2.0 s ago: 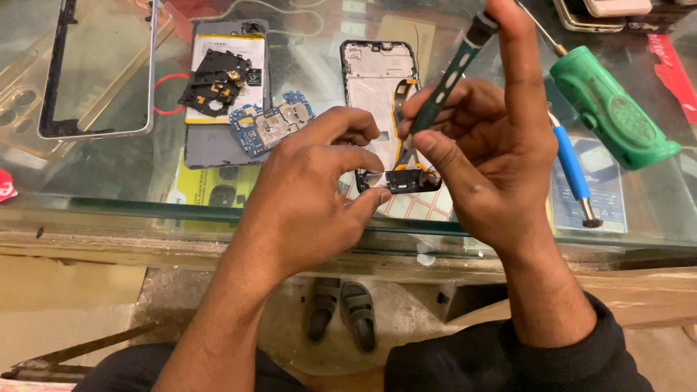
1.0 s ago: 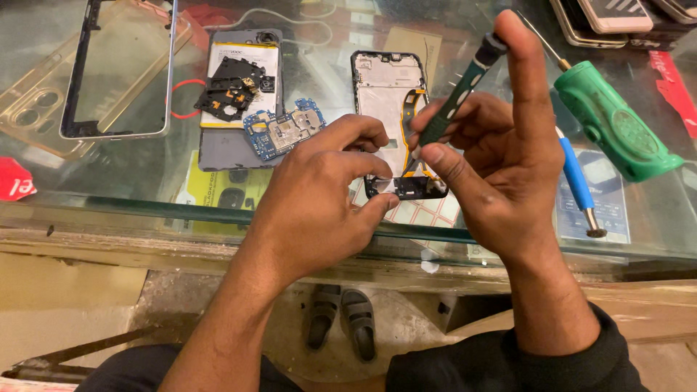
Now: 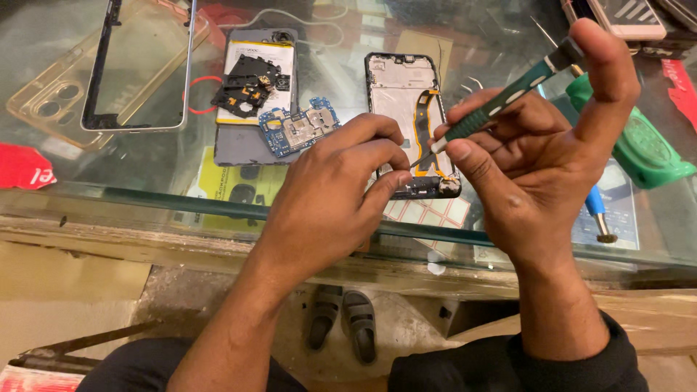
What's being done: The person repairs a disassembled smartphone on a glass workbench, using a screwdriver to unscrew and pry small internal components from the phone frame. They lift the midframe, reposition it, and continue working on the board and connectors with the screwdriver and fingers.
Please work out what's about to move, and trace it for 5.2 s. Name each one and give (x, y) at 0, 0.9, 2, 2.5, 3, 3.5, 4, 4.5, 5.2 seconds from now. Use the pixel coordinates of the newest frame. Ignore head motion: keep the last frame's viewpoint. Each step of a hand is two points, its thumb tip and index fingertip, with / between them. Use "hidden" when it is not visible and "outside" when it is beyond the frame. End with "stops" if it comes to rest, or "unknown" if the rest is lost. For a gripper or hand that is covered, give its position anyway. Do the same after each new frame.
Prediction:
green and black precision screwdriver: (495, 106) (514, 94) (523, 173) (490, 180) (484, 182) (537, 167) (524, 226) (494, 251) (469, 260)
left hand: (405, 178)/(399, 170) (233, 140)/(234, 123) (404, 193)/(403, 180) (403, 185)/(402, 166) (395, 194)/(399, 164) (378, 192)/(389, 148) (414, 197)/(410, 146) (420, 192)/(416, 166) (420, 192)/(419, 170)
right hand: (449, 147)/(582, 47) (472, 138)/(588, 70) (475, 162)/(486, 134) (439, 186)/(447, 156) (439, 187)/(449, 154) (501, 163)/(501, 125) (503, 210)/(526, 200) (475, 228)/(493, 223) (447, 239)/(445, 227)

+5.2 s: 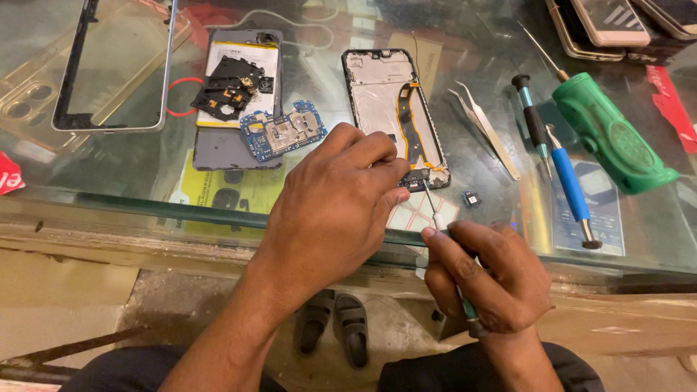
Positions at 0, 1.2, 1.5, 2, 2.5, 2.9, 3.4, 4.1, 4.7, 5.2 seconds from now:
green and black precision screwdriver: (455, 267) (511, 165) (532, 158) (529, 159) (525, 168) (500, 183) (499, 182) (472, 202) (474, 271) (450, 302)
phone midframe with orange flex cable: (392, 119) (416, 104) (427, 94) (423, 95) (417, 105) (396, 118) (389, 135) (382, 142) stops
black loudspeaker cover module: (415, 177) (416, 183) (409, 187) (407, 187) (410, 190) (419, 197) (412, 196) (413, 203) (412, 197) (412, 197)
left hand: (405, 197)/(405, 175) (407, 199)/(403, 163) (389, 204)/(387, 154) (361, 196)/(393, 127) (358, 201)/(394, 131) (376, 214)/(396, 151) (386, 218)/(384, 188) (394, 220)/(389, 200) (365, 224)/(391, 188) (370, 220)/(391, 195)
right hand: (433, 245)/(430, 233) (443, 174)/(477, 150) (452, 180)/(503, 144) (450, 179)/(499, 145) (456, 181)/(497, 151) (451, 181)/(467, 161) (447, 184)/(464, 155) (422, 210)/(435, 184) (459, 261)/(483, 247) (434, 280)/(461, 274)

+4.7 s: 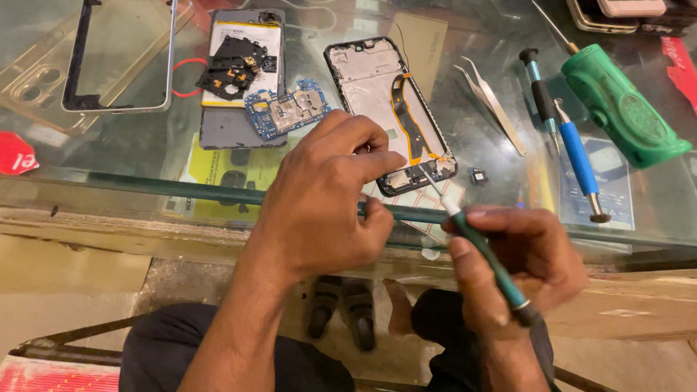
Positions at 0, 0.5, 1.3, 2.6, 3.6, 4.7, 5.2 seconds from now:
green and black precision screwdriver: (479, 246) (456, 278) (478, 254) (511, 276) (478, 202) (533, 200) (531, 202)
black loudspeaker cover module: (417, 174) (417, 174) (417, 174) (409, 161) (228, 118) stops
left hand: (371, 201)/(396, 165) (375, 198)/(396, 171) (396, 189)/(392, 174) (394, 168)/(394, 163) (216, 132)/(197, 111) (393, 215)/(382, 173) (396, 222)/(378, 183)
right hand: (465, 237)/(489, 223) (440, 257)/(467, 250) (447, 223)/(465, 219) (482, 229)/(495, 222) (436, 187)/(444, 164) (483, 181)/(486, 149) (481, 182)/(483, 144)

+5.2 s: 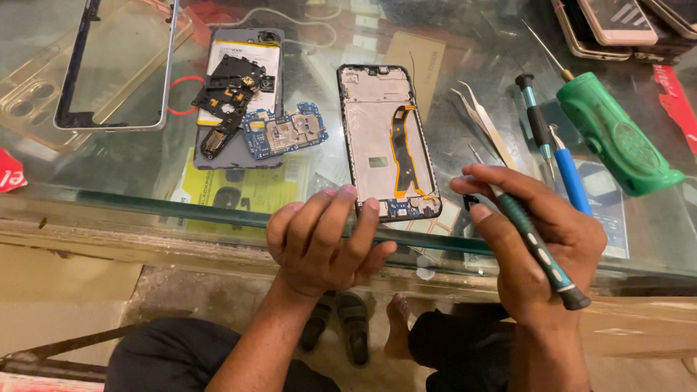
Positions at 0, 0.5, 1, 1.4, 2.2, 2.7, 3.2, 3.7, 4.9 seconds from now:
green and black precision screwdriver: (526, 229) (559, 223) (507, 270) (503, 265) (481, 272) (495, 270) (456, 199) (451, 192) (499, 205)
right hand: (477, 206)/(479, 169) (514, 207)/(495, 169) (451, 239)/(465, 227) (446, 229)/(461, 219) (432, 228)/(445, 221) (445, 217)/(453, 201) (408, 193)/(408, 174) (405, 184)/(406, 170) (452, 206)/(442, 177)

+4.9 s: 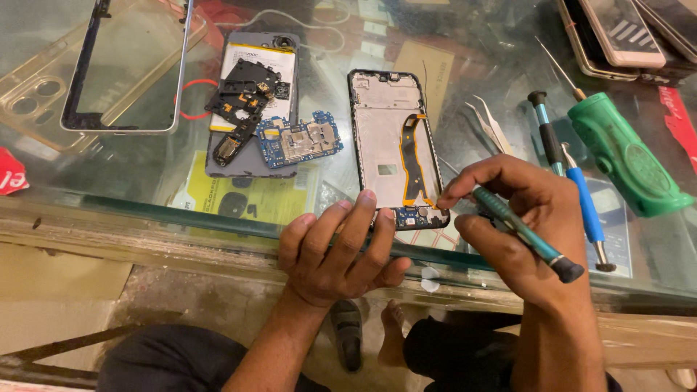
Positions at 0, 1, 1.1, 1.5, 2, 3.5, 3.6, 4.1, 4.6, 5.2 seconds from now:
green and black precision screwdriver: (512, 222) (482, 201) (481, 196) (490, 194) (567, 218) (491, 292) (488, 293) (463, 304) stops
right hand: (463, 221)/(455, 192) (439, 186)/(447, 169) (439, 185)/(447, 168) (443, 179)/(454, 155) (509, 199)/(504, 192) (445, 247)/(465, 238) (444, 246)/(465, 239) (432, 245)/(447, 252) stops

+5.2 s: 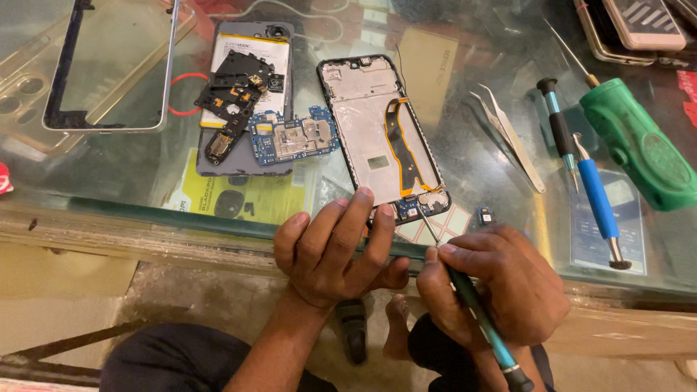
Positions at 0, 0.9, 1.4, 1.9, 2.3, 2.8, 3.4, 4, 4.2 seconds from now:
green and black precision screwdriver: (472, 303) (473, 304) (465, 304) (470, 298) (470, 297) (511, 274) (481, 235) (567, 219) (523, 216)
right hand: (433, 243)/(451, 249) (436, 245)/(453, 254) (431, 243)/(451, 255) (429, 239)/(451, 252) (428, 239)/(449, 251) (469, 222)/(495, 217) (424, 218)/(440, 193) (484, 191)/(523, 165) (460, 198)/(472, 171)

